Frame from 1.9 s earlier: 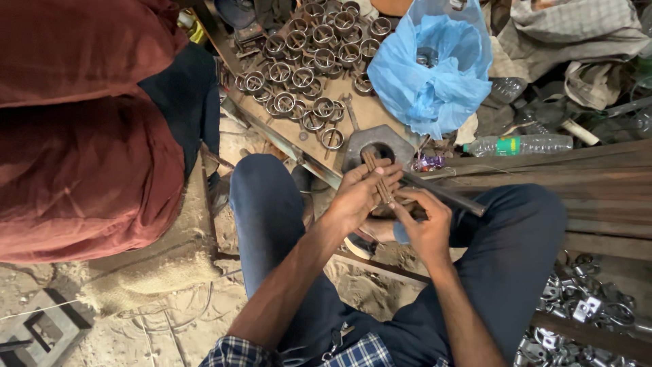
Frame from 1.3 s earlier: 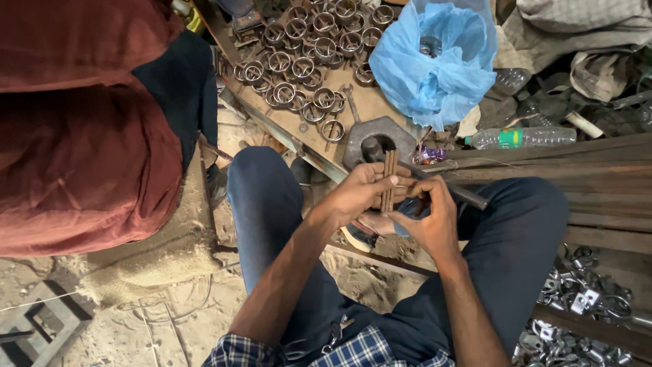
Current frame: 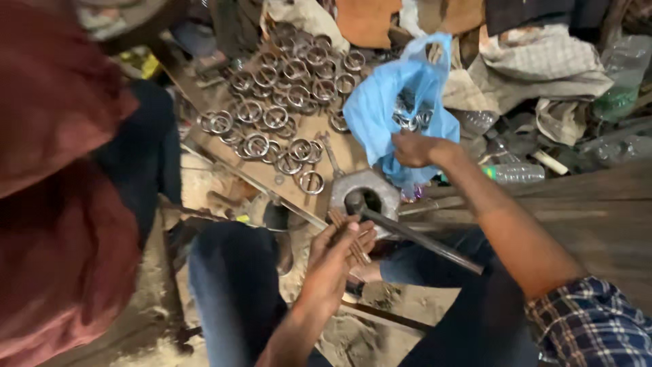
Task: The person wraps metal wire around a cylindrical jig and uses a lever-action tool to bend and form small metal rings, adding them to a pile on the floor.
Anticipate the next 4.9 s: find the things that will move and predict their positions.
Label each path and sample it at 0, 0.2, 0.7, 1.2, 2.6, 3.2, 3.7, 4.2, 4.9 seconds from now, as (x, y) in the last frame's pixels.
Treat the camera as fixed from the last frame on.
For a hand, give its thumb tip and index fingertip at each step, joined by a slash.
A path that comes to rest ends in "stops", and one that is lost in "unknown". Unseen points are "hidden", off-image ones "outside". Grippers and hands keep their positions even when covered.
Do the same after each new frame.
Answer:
bundle of thin rusty metal rods: (349, 236) (348, 229) (350, 225) (348, 226) hidden (375, 235) (359, 244) (360, 242) (352, 242)
bunch of shiny metal rings: hidden hidden hidden hidden (371, 227) (371, 230) (363, 232) (357, 229) (351, 231)
left hand: (353, 224)/(357, 218) (351, 218)/(356, 211) (352, 212)/(359, 208) (351, 215)/(354, 210) (369, 243)/(362, 215) (373, 243)/(361, 206) (358, 246)/(350, 209) (359, 240)/(353, 206) (348, 230)/(348, 204)
right hand: (399, 147)/(397, 141) (421, 125)/(404, 119) (406, 99)/(395, 92) (404, 96)/(402, 90) (373, 251)/(376, 243) (377, 252)/(376, 245) (369, 248)/(370, 238) (378, 238)/(375, 221) (380, 252)/(354, 222)

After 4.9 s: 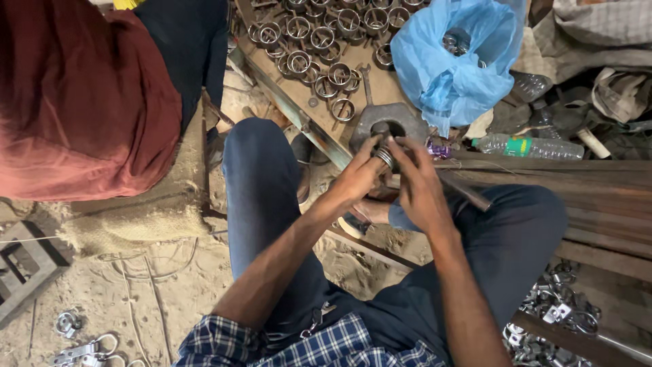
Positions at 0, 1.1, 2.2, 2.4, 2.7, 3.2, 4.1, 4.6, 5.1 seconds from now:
bundle of thin rusty metal rods: (380, 171) (372, 163) (378, 160) (374, 164) (378, 158) (385, 157) stops
bunch of shiny metal rings: (384, 156) (372, 137) (377, 141) (370, 149) (368, 150) (372, 154) (368, 148) (373, 145) (384, 158)
left hand: (379, 158)/(384, 136) (368, 142)/(386, 136) (361, 126)/(364, 115) (368, 137)/(370, 128) (361, 141)/(363, 132) (360, 153)/(360, 142) (356, 149)/(356, 137) (356, 146)/(359, 132) (358, 142)/(360, 132)
right hand: (408, 176)/(392, 140) (391, 167)/(383, 155) (379, 178)/(371, 193) (377, 183)/(370, 197) (391, 171)/(384, 166) (406, 161)/(400, 151) (403, 161)/(406, 151) (406, 162)/(411, 153) (396, 170)/(399, 157)

